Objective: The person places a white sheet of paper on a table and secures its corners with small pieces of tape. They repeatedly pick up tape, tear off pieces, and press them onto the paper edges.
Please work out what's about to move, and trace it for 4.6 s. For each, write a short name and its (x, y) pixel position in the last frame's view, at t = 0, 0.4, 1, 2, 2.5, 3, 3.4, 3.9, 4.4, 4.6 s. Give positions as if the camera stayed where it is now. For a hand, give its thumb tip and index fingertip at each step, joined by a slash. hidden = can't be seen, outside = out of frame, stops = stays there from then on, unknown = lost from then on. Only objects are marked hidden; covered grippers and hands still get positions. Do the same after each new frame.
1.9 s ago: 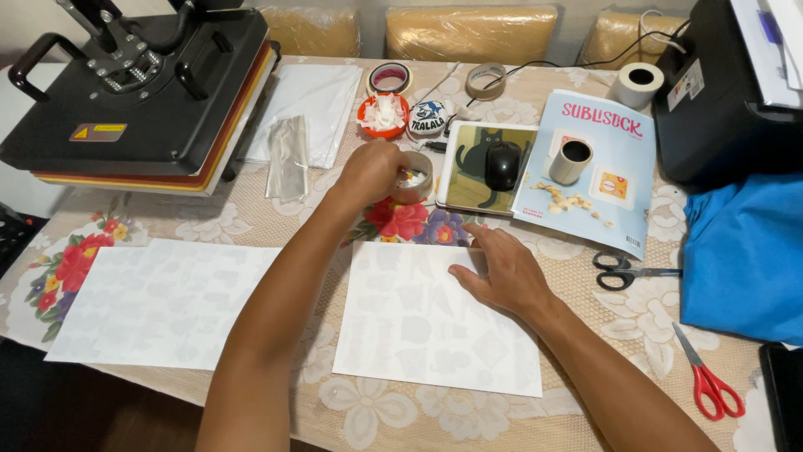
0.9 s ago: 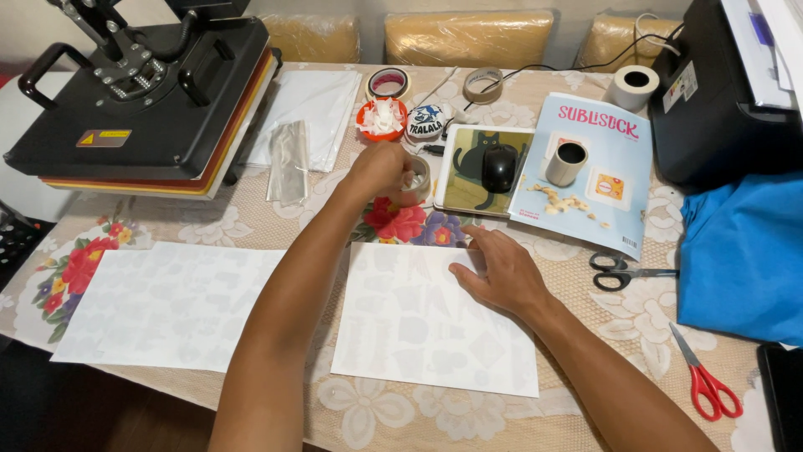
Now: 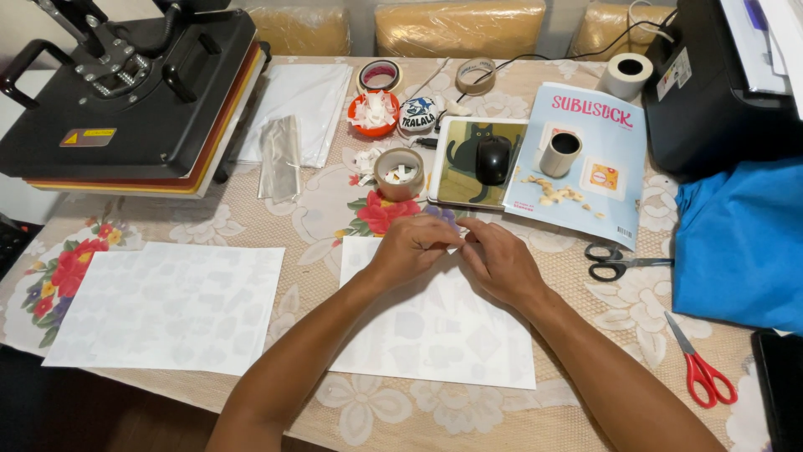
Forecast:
left hand: (450, 245)/(462, 245) (449, 249)/(458, 247) (447, 246)/(459, 232) (451, 235)/(454, 238) (452, 244)/(454, 247) (454, 246)/(456, 247) (452, 245)/(452, 247) (440, 242)/(440, 242) (357, 157)/(361, 158) (358, 154)/(356, 158)
right hand: (461, 245)/(460, 222) (462, 243)/(455, 234) (461, 243)/(459, 228) (465, 241)/(454, 236) (467, 242)/(454, 238) (462, 241)/(452, 236) (458, 248)/(448, 234) (471, 234)/(461, 234) stops

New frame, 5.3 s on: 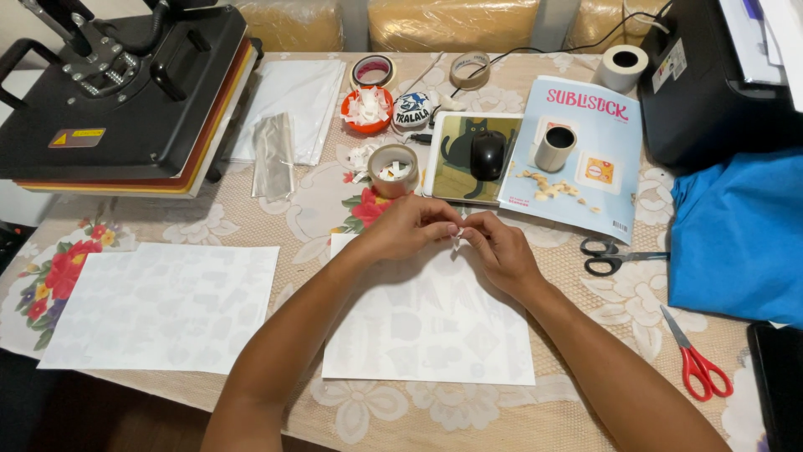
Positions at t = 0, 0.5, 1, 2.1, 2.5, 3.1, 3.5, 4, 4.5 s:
small piece of white tape: (457, 240) (458, 240) (457, 230) (433, 230) (432, 231) hidden hidden hidden hidden
left hand: (457, 228)/(466, 223) (462, 241)/(469, 227) (450, 241)/(452, 233) (429, 239)/(438, 217) (429, 241)/(438, 220) (435, 253)/(432, 242) (435, 247)/(423, 248) (439, 253)/(428, 251) (440, 254)/(427, 252)
right hand: (467, 226)/(464, 226) (464, 227)/(464, 225) (467, 232)/(465, 221) (464, 256)/(460, 221) stops

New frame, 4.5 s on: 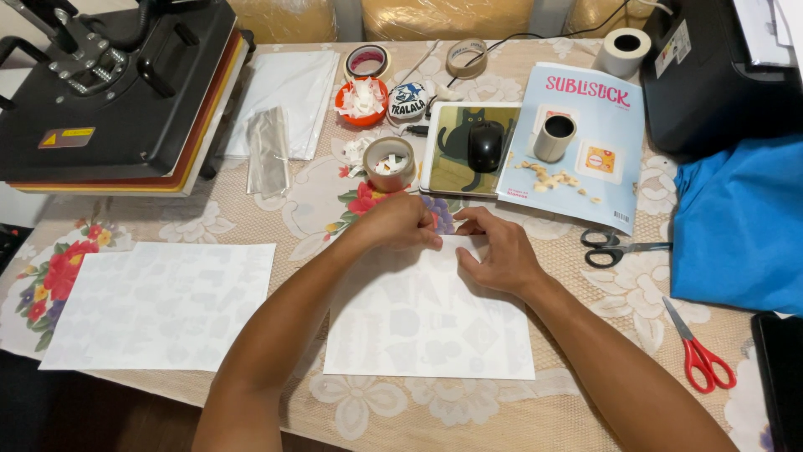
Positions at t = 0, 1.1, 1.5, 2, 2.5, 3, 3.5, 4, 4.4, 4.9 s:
left hand: (438, 248)/(425, 246) (389, 164)/(389, 153) (383, 160)/(394, 156) (436, 227)/(442, 226) (438, 228)/(444, 215) (438, 236)/(437, 235) (439, 233)/(438, 235) (443, 233)/(441, 235) stops
right hand: (460, 251)/(456, 218) (463, 251)/(460, 220) (465, 251)/(459, 221) (454, 247)/(453, 222) (455, 235)/(452, 222) stops

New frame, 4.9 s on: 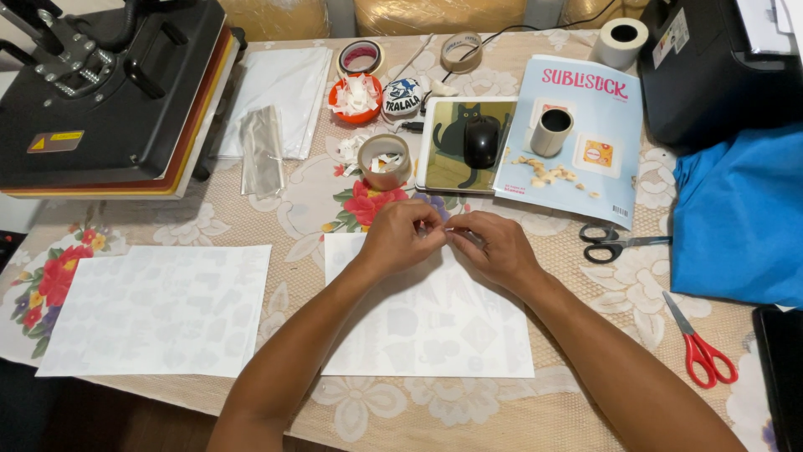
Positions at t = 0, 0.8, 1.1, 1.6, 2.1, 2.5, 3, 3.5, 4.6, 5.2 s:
small piece of white tape: (447, 229) (445, 229) (446, 230) (441, 225) (443, 236) (441, 245) (448, 238) (390, 230) stops
left hand: (444, 232)/(438, 233) (442, 233)/(437, 233) (443, 233)/(439, 234) (412, 224)/(408, 228) (340, 146)/(336, 145) (428, 202)/(429, 204) (446, 245)/(452, 233) (380, 240)/(385, 229) (370, 239)/(379, 230) (372, 234)/(378, 223)

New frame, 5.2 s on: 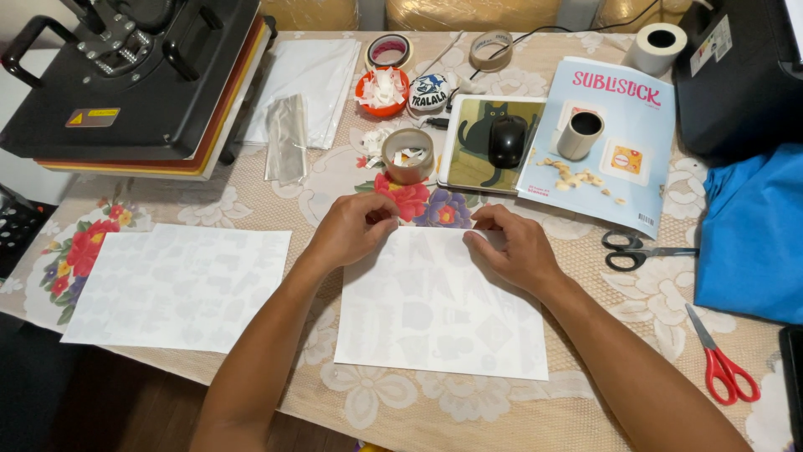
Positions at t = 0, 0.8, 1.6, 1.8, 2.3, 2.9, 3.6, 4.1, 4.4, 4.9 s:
white patterned paper sheet: (442, 300) (442, 300) (442, 300) (442, 300) (442, 300) (442, 300) (435, 298) (455, 240) (450, 229) (435, 201)
left hand: (392, 226)/(399, 216) (391, 238)/(400, 207) (397, 232)/(392, 234) (395, 232)/(390, 237) (404, 231)/(394, 235) (401, 239)/(393, 239) (393, 233)/(389, 226) (362, 204)/(366, 193) (358, 191)/(360, 185) (273, 143)/(320, 129)
right hand: (470, 235)/(474, 217) (471, 236)/(473, 217) (473, 235)/(475, 217) (472, 236)/(474, 218) (473, 235)/(474, 217) (472, 236)/(474, 217) (492, 235)/(481, 211) (529, 203)/(528, 174) (535, 195)/(536, 164) (535, 200)/(534, 165)

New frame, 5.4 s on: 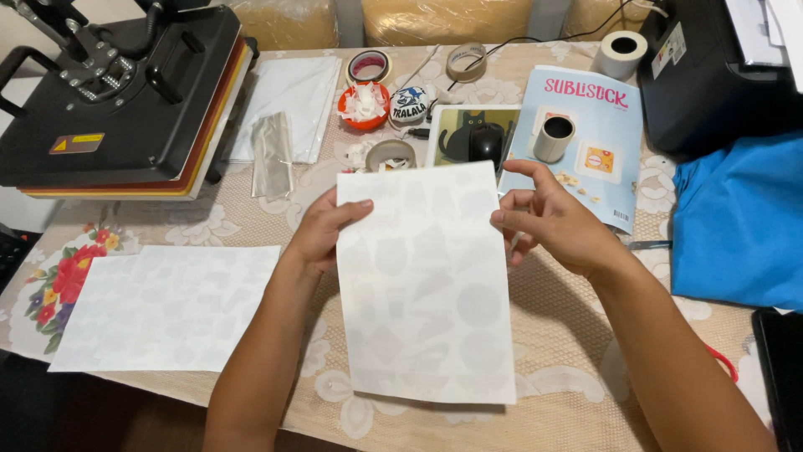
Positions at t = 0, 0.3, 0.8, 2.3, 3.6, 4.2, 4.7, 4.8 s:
white patterned paper sheet: (425, 282) (427, 284) (433, 291) (432, 292) (436, 297) stops
left hand: (370, 207)/(371, 192) (389, 212)/(387, 198) (395, 215)/(396, 202) (393, 239)/(393, 210) (404, 187)/(400, 172) (450, 205)/(455, 204) (464, 211)/(469, 216) (464, 209)/(469, 215)
right hand: (499, 220)/(502, 170) (488, 214)/(490, 191) (493, 213)/(492, 202) (479, 239)/(491, 189) (476, 239)/(472, 204) (470, 236)/(470, 206) (476, 218)/(470, 215) (476, 218)/(469, 214)

